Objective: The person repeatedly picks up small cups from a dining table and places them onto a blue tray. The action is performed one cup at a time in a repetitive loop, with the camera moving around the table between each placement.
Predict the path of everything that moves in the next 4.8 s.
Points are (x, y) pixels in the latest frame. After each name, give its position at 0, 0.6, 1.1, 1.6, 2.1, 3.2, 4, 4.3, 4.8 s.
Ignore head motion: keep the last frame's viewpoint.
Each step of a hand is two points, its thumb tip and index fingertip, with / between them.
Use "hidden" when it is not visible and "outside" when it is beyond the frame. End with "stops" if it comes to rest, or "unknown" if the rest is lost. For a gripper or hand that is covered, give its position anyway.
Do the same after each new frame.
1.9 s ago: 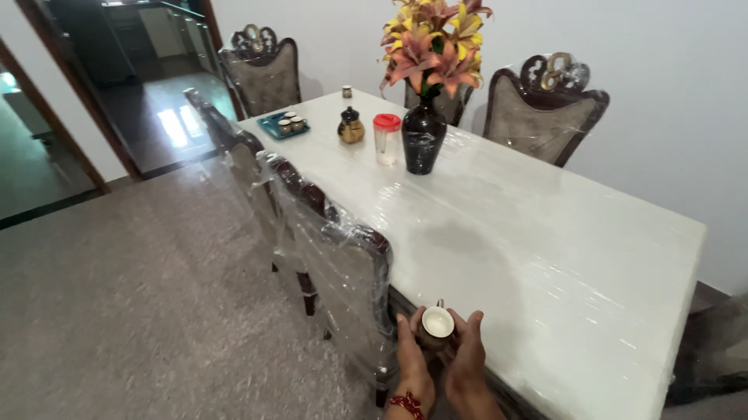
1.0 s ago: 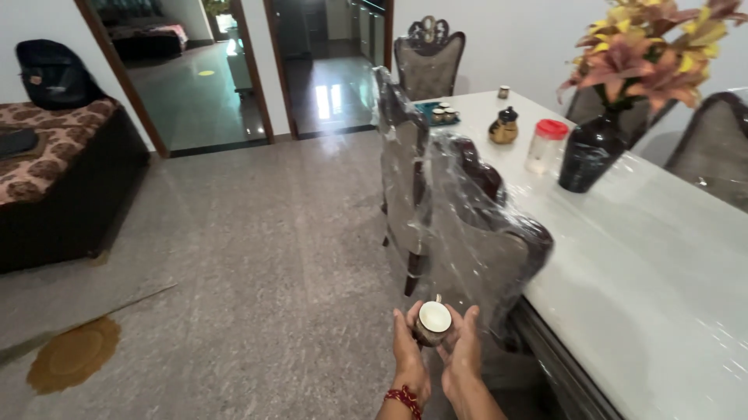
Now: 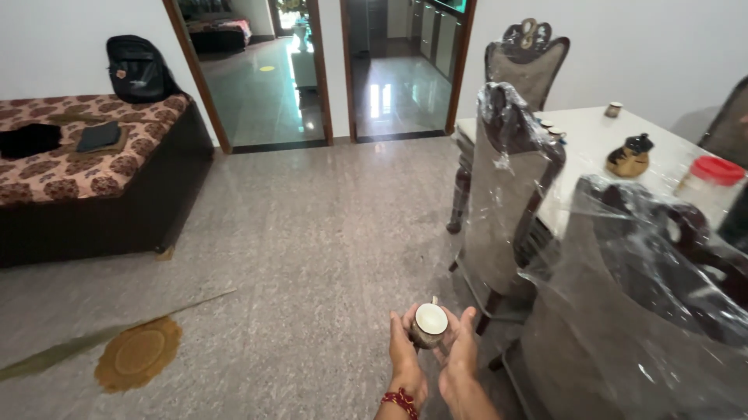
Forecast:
small brown cup with cream interior: (430, 323) (386, 266) (383, 234) (381, 192) (378, 158) (420, 119) (465, 105) (489, 111) (521, 119)
left hand: (390, 315)/(419, 304) (352, 262)/(377, 254) (353, 230)/(374, 224) (356, 188)/(374, 186) (357, 153)/(375, 154) (404, 113)/(417, 116) (455, 95)/(467, 102) (481, 98)/(493, 106) (517, 106)/(526, 117)
right hand: (473, 313)/(439, 309) (420, 253)/(395, 255) (412, 219)/(389, 224) (406, 180)/(388, 185) (400, 148)/(384, 153) (438, 112)/(426, 117) (480, 101)/(474, 105) (503, 110)/(499, 113) (535, 117)/(529, 121)

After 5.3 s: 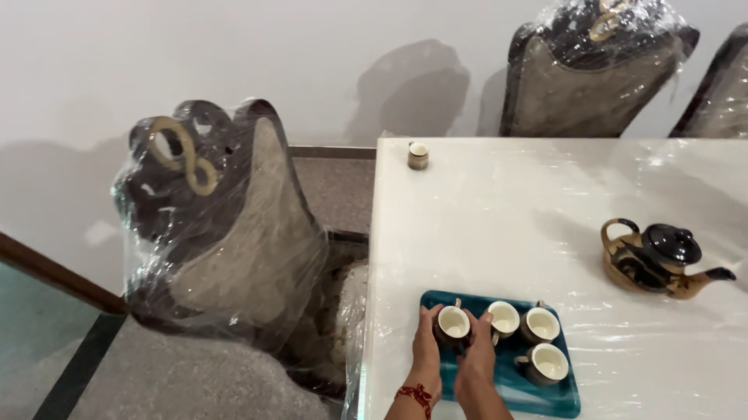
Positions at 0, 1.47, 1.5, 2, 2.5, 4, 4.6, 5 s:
small brown cup with cream interior: (452, 327) (463, 329) (463, 329) (472, 320) (479, 325) stops
left hand: (421, 307)/(442, 307) (431, 308)/(443, 312) (431, 307)/(444, 311) (433, 305)/(453, 311) (430, 307)/(451, 317) (389, 331)/(428, 331) (373, 334)/(416, 334) (373, 330)/(416, 331)
right hand: (491, 317)/(461, 313) (507, 328)/(484, 330) (508, 327)/(484, 329) (509, 330)/(490, 336) (518, 339)/(491, 339) (494, 368)/(458, 348) (481, 372)/(444, 349) (479, 371)/(443, 348)

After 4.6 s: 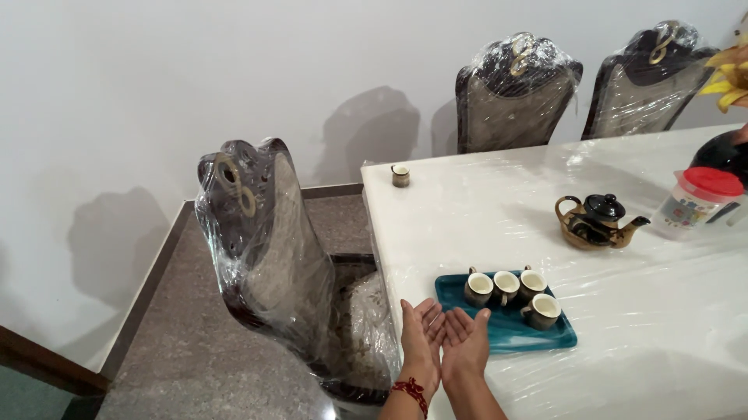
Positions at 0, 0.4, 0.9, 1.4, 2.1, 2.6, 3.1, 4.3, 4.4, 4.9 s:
right hand: (490, 312)/(455, 310) (489, 311)/(455, 309) (487, 311)/(454, 307) (484, 309)/(452, 305) (484, 308)/(451, 304) (480, 311)/(449, 310) (485, 308)/(451, 305) (489, 304)/(456, 299) (489, 304)/(457, 300) (485, 299)/(451, 295)

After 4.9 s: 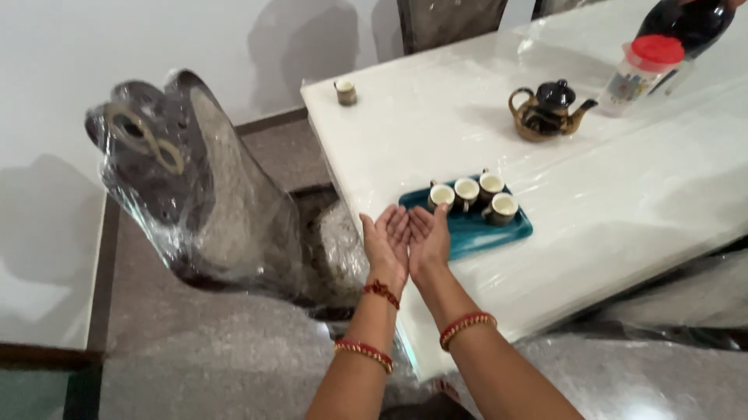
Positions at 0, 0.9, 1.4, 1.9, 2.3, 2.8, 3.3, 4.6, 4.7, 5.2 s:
left hand: (359, 213)/(394, 205) (347, 218)/(383, 207) (342, 218)/(377, 206) (328, 215)/(360, 200) (327, 216)/(358, 201) (328, 216)/(358, 199) (330, 215)/(360, 198) (291, 273)/(328, 250) (275, 290)/(314, 264) (147, 352)/(196, 312)
right hand: (448, 205)/(415, 207) (435, 205)/(404, 210) (430, 203)/(397, 207) (415, 192)/(379, 200) (411, 190)/(376, 201) (410, 188)/(375, 199) (411, 185)/(377, 197) (383, 244)/(348, 250) (368, 258)/(334, 264) (259, 296)/(227, 305)

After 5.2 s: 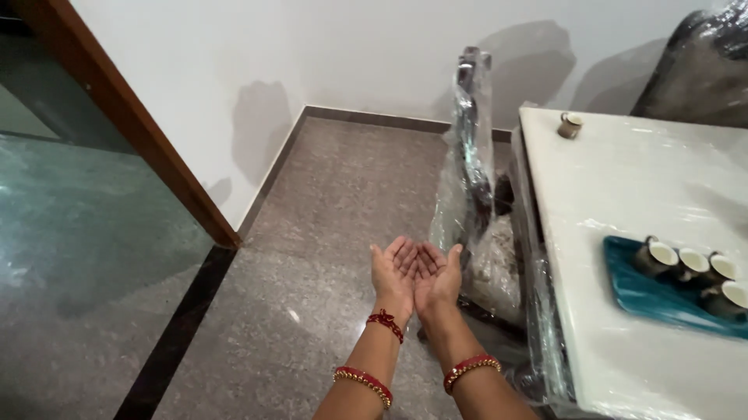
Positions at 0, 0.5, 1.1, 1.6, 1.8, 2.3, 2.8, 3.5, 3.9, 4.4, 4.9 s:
left hand: (371, 245)/(403, 236) (324, 205)/(355, 197) (307, 140)/(333, 137) (313, 106)/(338, 106) (312, 89)/(337, 91) (336, 69)/(359, 73) (381, 56)/(402, 62) (454, 40)/(472, 51) (493, 42)/(510, 55) (525, 63)/(539, 80) (565, 93)/(574, 113)
right hand: (462, 248)/(424, 243) (407, 197)/(374, 201) (378, 134)/(351, 139) (378, 106)/(354, 111) (376, 92)/(353, 95) (391, 71)/(373, 73) (431, 63)/(415, 65) (496, 60)/(484, 59) (525, 67)/(517, 66) (544, 90)/(542, 91) (573, 123)/(572, 127)

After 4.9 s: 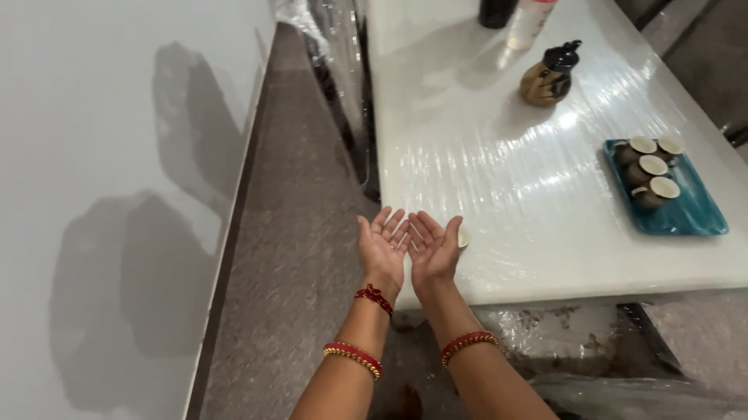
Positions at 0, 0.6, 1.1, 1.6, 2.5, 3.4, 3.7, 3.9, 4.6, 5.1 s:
small brown cup with cream interior: (462, 238) (462, 238) (465, 246) (460, 269) (515, 392) outside outside outside outside outside
left hand: (359, 217)/(391, 208) (412, 229)/(431, 235) (432, 233)/(449, 237) (429, 248)/(450, 250) (498, 346)/(515, 343) outside outside outside outside outside
right hand: (462, 220)/(420, 214) (488, 254)/(470, 256) (488, 243)/(472, 248) (494, 266)/(473, 259) (567, 403)/(535, 358) outside outside outside outside outside

